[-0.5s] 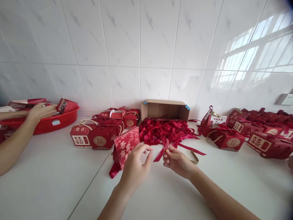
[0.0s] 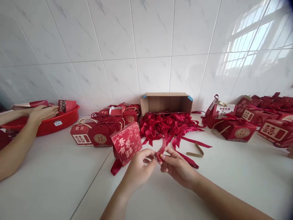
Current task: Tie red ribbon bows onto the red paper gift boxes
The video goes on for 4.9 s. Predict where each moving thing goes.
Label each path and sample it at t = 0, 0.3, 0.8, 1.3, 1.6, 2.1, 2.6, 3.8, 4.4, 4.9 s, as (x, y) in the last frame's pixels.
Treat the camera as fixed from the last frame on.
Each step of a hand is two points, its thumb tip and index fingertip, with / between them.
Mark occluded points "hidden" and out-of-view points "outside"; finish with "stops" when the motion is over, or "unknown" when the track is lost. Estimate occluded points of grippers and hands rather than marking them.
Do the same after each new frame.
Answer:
red triangular gift box with gold lettering: (127, 144) (127, 144) (127, 144) (127, 144) (127, 144) (127, 144) (127, 142) (162, 146) (161, 148) (164, 151)
dark red handle strap with gold stud: (162, 149) (161, 152) (173, 152) (180, 151) (179, 144) (181, 153) (183, 160) (182, 182) (182, 183) (189, 178)
left hand: (158, 158)/(162, 160) (158, 158)/(161, 164) (168, 158)/(171, 162) (173, 159)/(175, 161) (164, 155)/(168, 157) (163, 155)/(167, 156) (132, 140)/(121, 128) (156, 154)/(160, 155) (156, 157)/(160, 156) (160, 161)/(164, 161)
right hand: (162, 156)/(160, 154) (163, 154)/(161, 157) (171, 162)/(171, 163) (177, 161)/(174, 159) (172, 159)/(168, 156) (169, 160)/(170, 158) (169, 163)/(171, 161) (168, 155)/(165, 155) (169, 155)/(165, 156) (169, 158)/(175, 148)

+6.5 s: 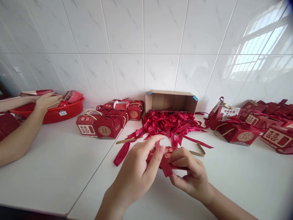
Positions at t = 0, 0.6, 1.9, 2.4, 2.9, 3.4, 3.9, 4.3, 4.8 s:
red triangular gift box with gold lettering: (167, 156) (166, 151) (163, 157) (163, 156) (164, 156) (168, 157) (169, 153) (173, 155) (171, 158)
dark red handle strap with gold stud: (165, 165) (179, 173) (172, 162) (174, 165) (172, 161) (176, 172) (177, 171) (179, 165) (180, 158)
left hand: (161, 150)/(166, 139) (169, 166)/(179, 155) (168, 156)/(174, 157) (169, 160)/(171, 167) (167, 157)/(174, 155) (166, 170)/(175, 165) (165, 159)/(177, 163) (165, 155)/(179, 157) (166, 153)/(170, 143)
right hand: (170, 170)/(174, 171) (170, 171)/(175, 172) (170, 169)/(173, 171) (170, 169)/(173, 170) (170, 167)/(172, 169) (170, 169)/(172, 159) (169, 167)/(167, 154) (170, 164)/(168, 150) (174, 159)/(174, 155)

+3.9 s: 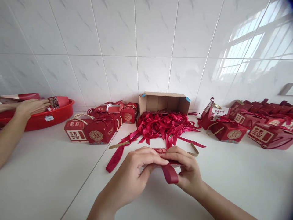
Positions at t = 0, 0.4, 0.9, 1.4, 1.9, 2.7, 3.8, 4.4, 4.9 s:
red triangular gift box with gold lettering: (162, 156) (166, 159) (164, 162) (166, 167) (166, 164) (209, 126) stops
dark red handle strap with gold stud: (170, 174) (172, 168) (173, 161) (176, 162) (172, 157) (215, 130) hidden hidden hidden
red square gift box with cord handles: (100, 130) (100, 130) (100, 130) (100, 130) (100, 130) (100, 130) (101, 130) (136, 152) (147, 164)
red satin ribbon: hidden hidden hidden hidden hidden (173, 149) (174, 153) (182, 143) (178, 136)
left hand: (158, 163)/(170, 167) (158, 158)/(172, 160) (159, 157)/(163, 146) (161, 162)/(169, 161) (156, 158)/(163, 159) (150, 143)/(151, 136) (109, 126)/(97, 124) (135, 153)/(132, 133) (144, 178)/(140, 140)
right hand: (162, 171)/(160, 157) (163, 168)/(161, 153) (168, 162)/(168, 158) (168, 162)/(171, 165) (166, 161)/(168, 153) (204, 128)/(214, 129) (167, 156)/(167, 153) (178, 135)/(177, 138) (186, 137)/(186, 127)

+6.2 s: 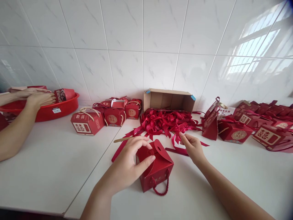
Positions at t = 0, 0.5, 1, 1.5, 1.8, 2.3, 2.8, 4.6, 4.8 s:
red square gift box with cord handles: (155, 166) (154, 165) (152, 163) (154, 161) (152, 162) (151, 161) (150, 162) (144, 166) (144, 166)
red satin ribbon: (177, 137) (175, 140) (167, 138) (163, 140) (151, 134) hidden hidden (166, 151) (163, 151)
left hand: (153, 157)/(152, 150) (150, 157)/(155, 146) (147, 157)/(155, 145) (152, 150)/(153, 153) (148, 142)/(148, 145) (145, 153)/(143, 144) (139, 146)/(140, 141) (120, 148)/(118, 155) (134, 170)/(134, 182)
right hand: (180, 134)/(183, 145) (176, 136)/(182, 151) (161, 144)/(173, 154) (156, 147)/(166, 157) (153, 137)/(147, 138) (176, 116)/(172, 124) unknown

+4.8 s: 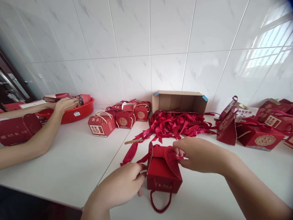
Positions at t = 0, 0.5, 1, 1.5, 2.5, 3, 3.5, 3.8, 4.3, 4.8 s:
red satin ribbon: (173, 156) (160, 152) (158, 151) (161, 154) (146, 156) (160, 157) (144, 153) (146, 151) (139, 157) (146, 158)
left hand: (144, 172)/(144, 184) (142, 148)/(141, 138) (135, 138)/(139, 135) (130, 134)/(134, 132) (130, 116)/(147, 125) (107, 120)/(118, 124) (113, 121)/(111, 118) (121, 118)/(118, 119) (109, 116)/(105, 116) unknown
right hand: (184, 158)/(183, 160) (185, 140)/(188, 144) (167, 142)/(170, 141) (185, 114)/(181, 114) (196, 106)/(195, 96) (197, 106)/(198, 96) (199, 104)/(201, 93) (191, 105)/(191, 91) (192, 101)/(193, 89) (200, 98)/(202, 86)

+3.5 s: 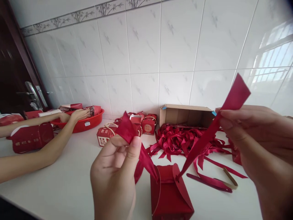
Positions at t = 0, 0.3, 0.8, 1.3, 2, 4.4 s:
red satin ribbon: (168, 179) (168, 176) (162, 182) (167, 183) (173, 142) (165, 181)
left hand: (135, 139)/(131, 135) (140, 135)/(136, 135) (129, 133)/(124, 132) unknown
right hand: (223, 127)/(226, 117) (214, 126)/(216, 114) (214, 122)/(216, 111) (223, 120)/(225, 109) (177, 155)/(172, 153) (201, 174)/(196, 167)

